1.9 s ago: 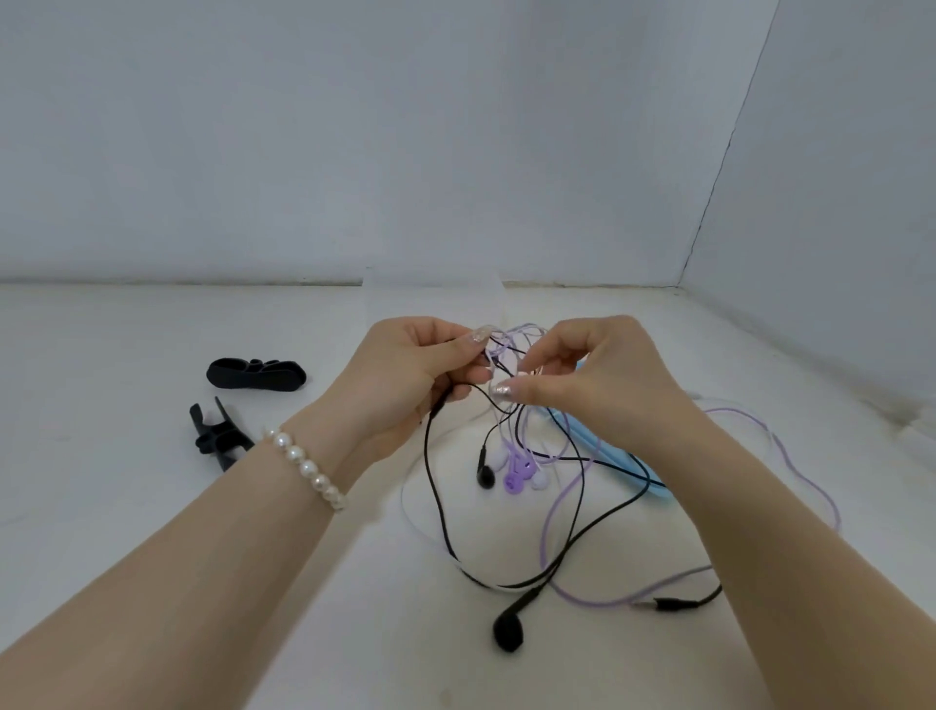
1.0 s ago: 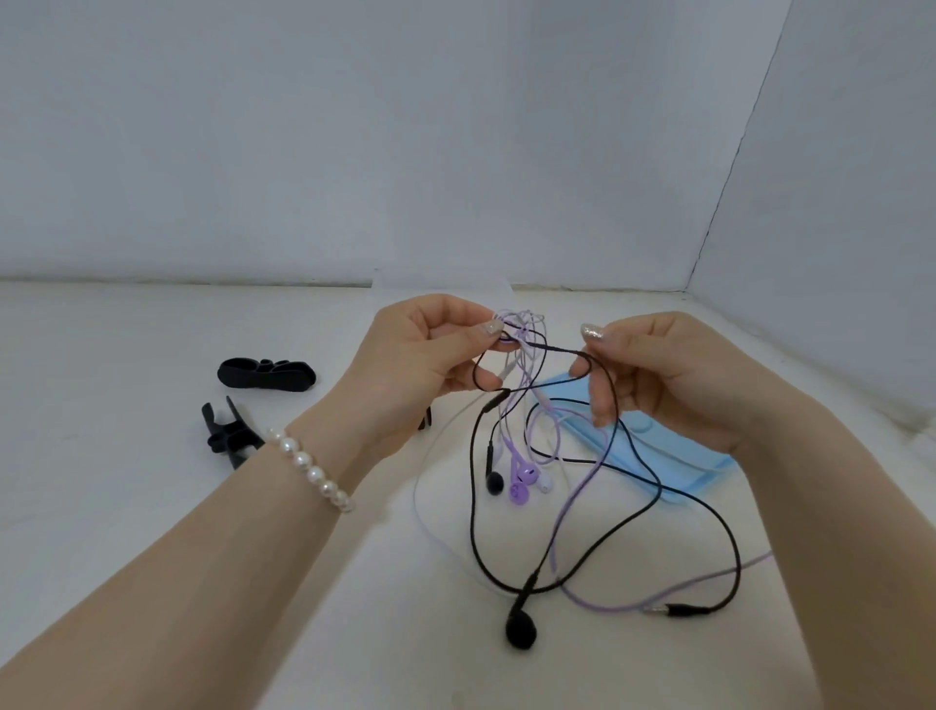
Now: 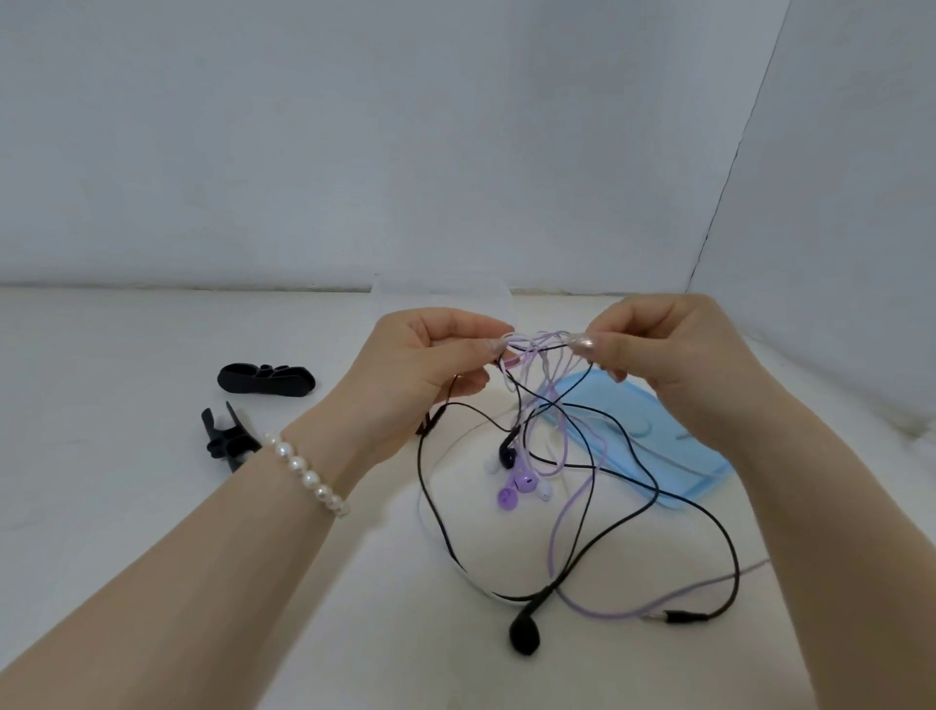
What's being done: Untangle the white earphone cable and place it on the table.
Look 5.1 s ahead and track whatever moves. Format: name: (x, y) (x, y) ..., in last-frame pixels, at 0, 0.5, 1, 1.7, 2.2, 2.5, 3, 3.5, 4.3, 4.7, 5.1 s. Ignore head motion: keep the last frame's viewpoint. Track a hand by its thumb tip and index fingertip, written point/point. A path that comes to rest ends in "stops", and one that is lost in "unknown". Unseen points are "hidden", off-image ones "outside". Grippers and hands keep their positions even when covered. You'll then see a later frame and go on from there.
tangled purple and white earphones: (535, 427) (528, 430) (535, 430) (529, 450) (531, 458) (531, 463) (540, 462) stops
left hand: (497, 349)/(511, 339) (525, 376)/(524, 334) (494, 351)/(502, 345) (507, 370)/(507, 377) (500, 352)/(486, 361) (520, 409)/(511, 408) (450, 289)/(454, 325) (446, 285)/(488, 330) (467, 293)/(501, 333) (497, 360)/(493, 318) (506, 359)/(510, 317)
right hand: (555, 358)/(585, 359) (530, 385)/(536, 393) (527, 369)/(528, 368) (503, 371)/(509, 369) (512, 394)/(522, 403) (516, 413)/(524, 416) (523, 408)/(531, 414) (526, 420)/(519, 409) (518, 367)/(516, 391) (513, 391)/(518, 409) (519, 396)/(520, 403)

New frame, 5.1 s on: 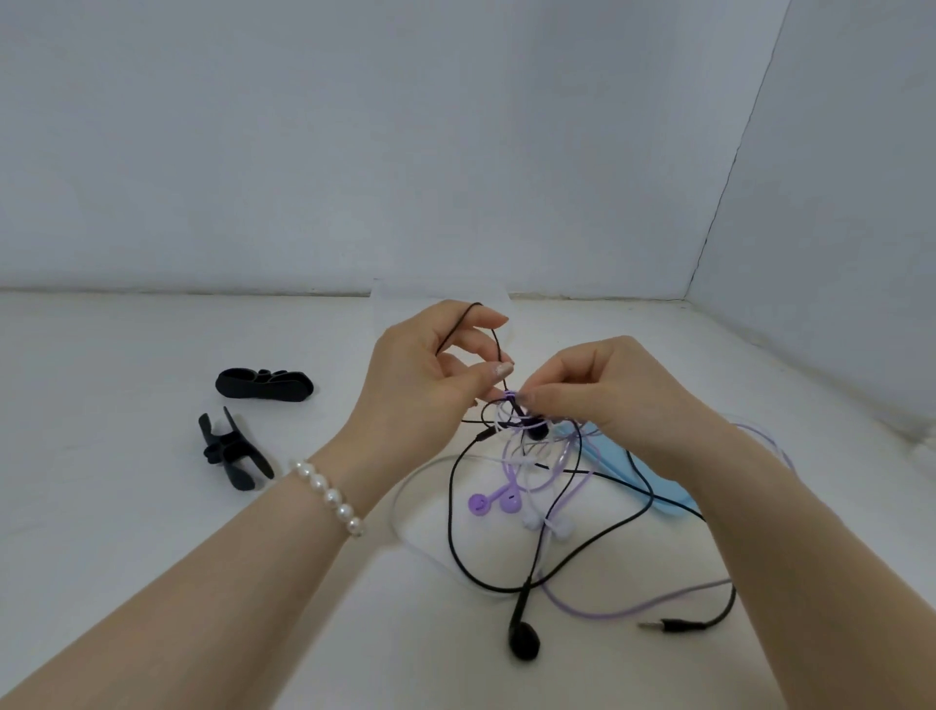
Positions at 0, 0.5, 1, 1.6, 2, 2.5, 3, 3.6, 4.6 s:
tangled purple and white earphones: (538, 468) (531, 467) (536, 460) (528, 466) (538, 457) (536, 460) (537, 462) (526, 464) (553, 453)
left hand: (505, 366)/(509, 324) (508, 356)/(514, 329) (504, 352)/(506, 351) (466, 336)/(474, 337) (501, 348)/(492, 324) (510, 397)/(505, 309) (519, 397)/(509, 284) (517, 393)/(492, 349) (459, 336)/(445, 329)
right hand: (518, 403)/(519, 410) (517, 434)/(522, 423) (518, 388)/(520, 413) (525, 433)/(540, 435) (534, 391)/(520, 387) (517, 386)/(511, 396) (533, 410)/(513, 402) (515, 415)/(521, 394) (553, 372)/(556, 372)

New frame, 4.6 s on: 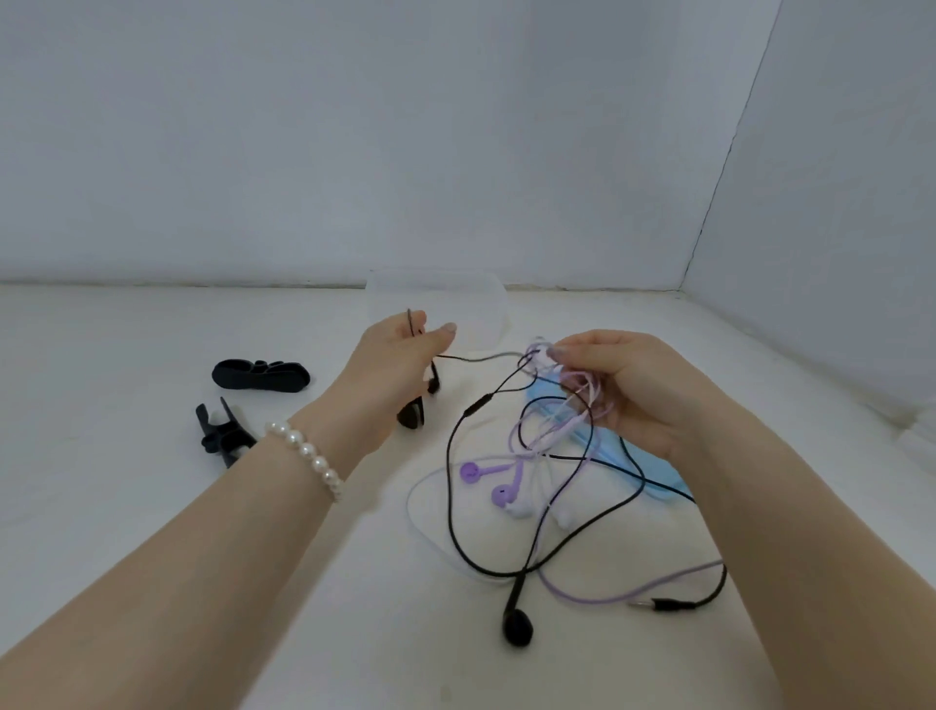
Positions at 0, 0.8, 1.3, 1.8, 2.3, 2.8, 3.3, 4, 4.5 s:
black earphones: (526, 476) (539, 483) (529, 483) (536, 492) (538, 491) (531, 496) (531, 505) (535, 497) (545, 484)
tangled purple and white earphones: (547, 439) (564, 437) (576, 439) (561, 444) (564, 447) (564, 456) (560, 473) (549, 463) (541, 465)
left hand: (454, 324)/(441, 318) (523, 386)/(536, 380) (501, 369)/(501, 367) (521, 371)/(523, 369) (494, 346)/(501, 355) (490, 360)/(493, 370) (511, 361)/(508, 380) (515, 368)/(517, 402) (521, 402)/(528, 398)
right hand: (548, 359)/(551, 359) (560, 343)/(562, 346) (571, 350)/(568, 349) (548, 377)/(536, 369) (553, 389)/(549, 382) (566, 398)/(566, 395) (513, 399)/(513, 402) (575, 314)/(540, 305) (632, 283)/(617, 288)

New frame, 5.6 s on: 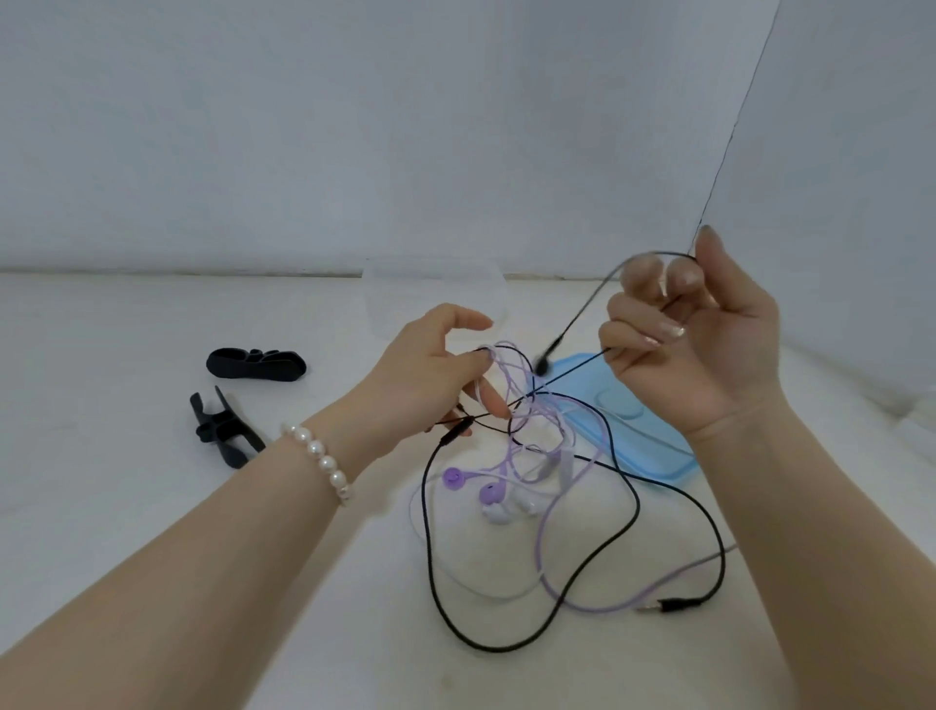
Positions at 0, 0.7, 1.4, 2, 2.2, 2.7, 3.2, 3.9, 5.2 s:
black earphones: (548, 461) (535, 452) (522, 469) (506, 460) (489, 447) (489, 433) (503, 448) (508, 452) (497, 465)
tangled purple and white earphones: (524, 447) (518, 445) (540, 454) (566, 443) (586, 432) (590, 431) (613, 435) (614, 432) (578, 436)
left hand: (488, 351)/(500, 327) (482, 348)/(477, 387) (453, 400)/(506, 350) (448, 381)/(450, 362) (470, 323)/(419, 379) (347, 249)/(307, 294) (477, 382)/(394, 375) (432, 350)/(411, 374) (508, 346)/(515, 356)
right hand: (678, 231)/(682, 281) (674, 236)/(663, 234) (569, 354)/(566, 379) (567, 355)/(575, 341) (604, 340)/(613, 325) (625, 361)/(625, 351) (598, 334)/(585, 355) (611, 305)/(574, 326) (573, 344)/(551, 332)

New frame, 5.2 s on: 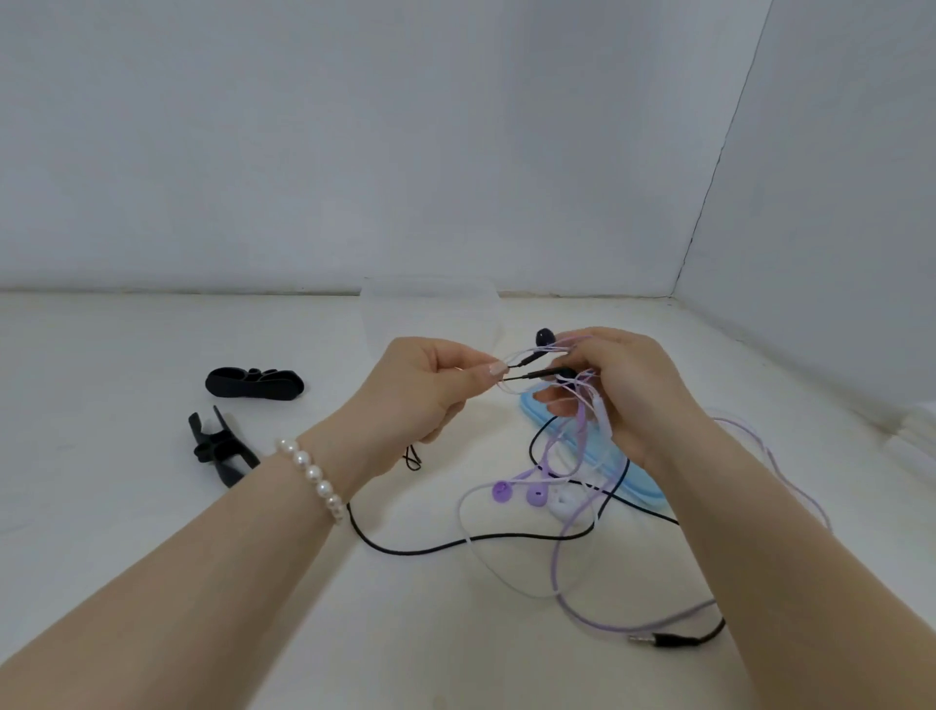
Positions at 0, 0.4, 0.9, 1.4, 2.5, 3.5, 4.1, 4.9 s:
black earphones: (490, 483) (487, 487) (491, 489) (492, 490) (493, 494) (489, 503) (487, 498) (484, 496)
tangled purple and white earphones: (570, 454) (560, 458) (564, 457) (560, 456) (570, 459) (542, 457) (531, 456) (528, 446)
left hand: (500, 366)/(507, 376) (485, 363)/(495, 385) (487, 367)/(495, 385) (475, 354)/(482, 382) (474, 330)/(472, 357) (519, 400)/(532, 405) (481, 349)/(494, 376) (463, 359)/(478, 376)
right hand: (564, 363)/(542, 352) (540, 390)/(517, 380) (539, 368)/(535, 361) (549, 390)/(543, 349) (548, 375)/(537, 365) (520, 372)/(521, 353) (507, 369)/(507, 377) (559, 397)/(537, 365)

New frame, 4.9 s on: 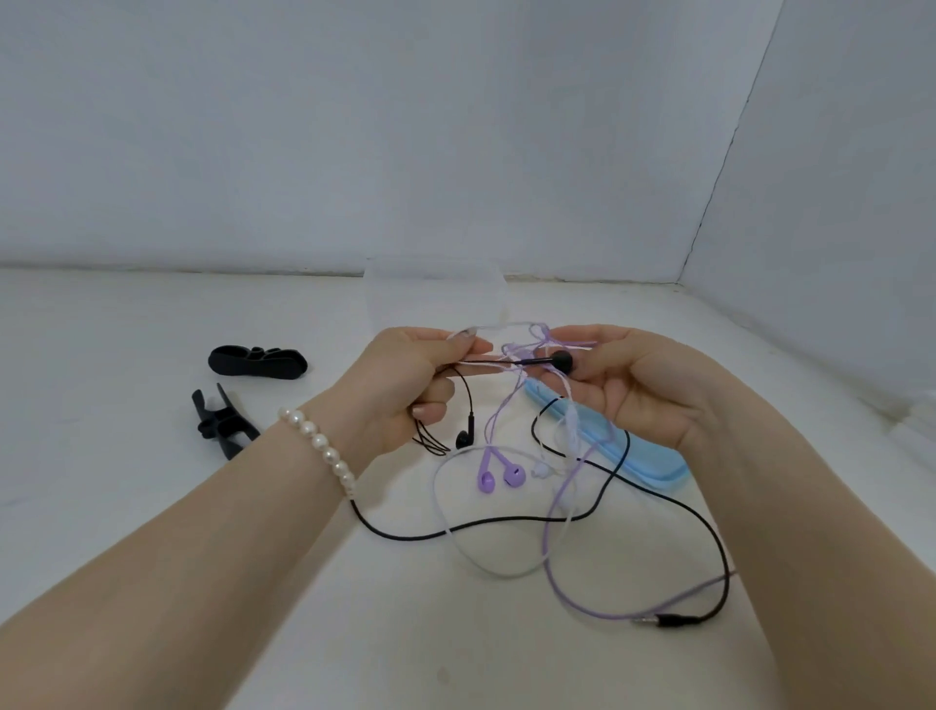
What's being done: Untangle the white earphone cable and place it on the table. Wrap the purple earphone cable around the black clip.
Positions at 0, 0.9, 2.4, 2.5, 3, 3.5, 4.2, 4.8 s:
black earphones: (490, 476) (480, 477) (426, 484) (426, 484) (480, 480) (415, 395) (432, 442) (355, 391)
tangled purple and white earphones: (534, 427) (568, 426) (554, 453) (559, 450) (630, 399) (673, 387) (668, 387) (666, 397)
left hand: (470, 339)/(484, 356) (479, 366)/(476, 375) (406, 322)/(418, 290) (414, 353)/(419, 325) (504, 485)/(503, 468) (306, 365)/(269, 366) (525, 479)/(502, 468) (341, 357)/(327, 370)
right hand: (566, 379)/(544, 346) (603, 308)/(603, 309) (528, 515)/(506, 447) (548, 500)/(520, 441) (617, 358)/(614, 363) (688, 332)/(676, 334) (689, 335)/(676, 329) (721, 343)/(715, 322)

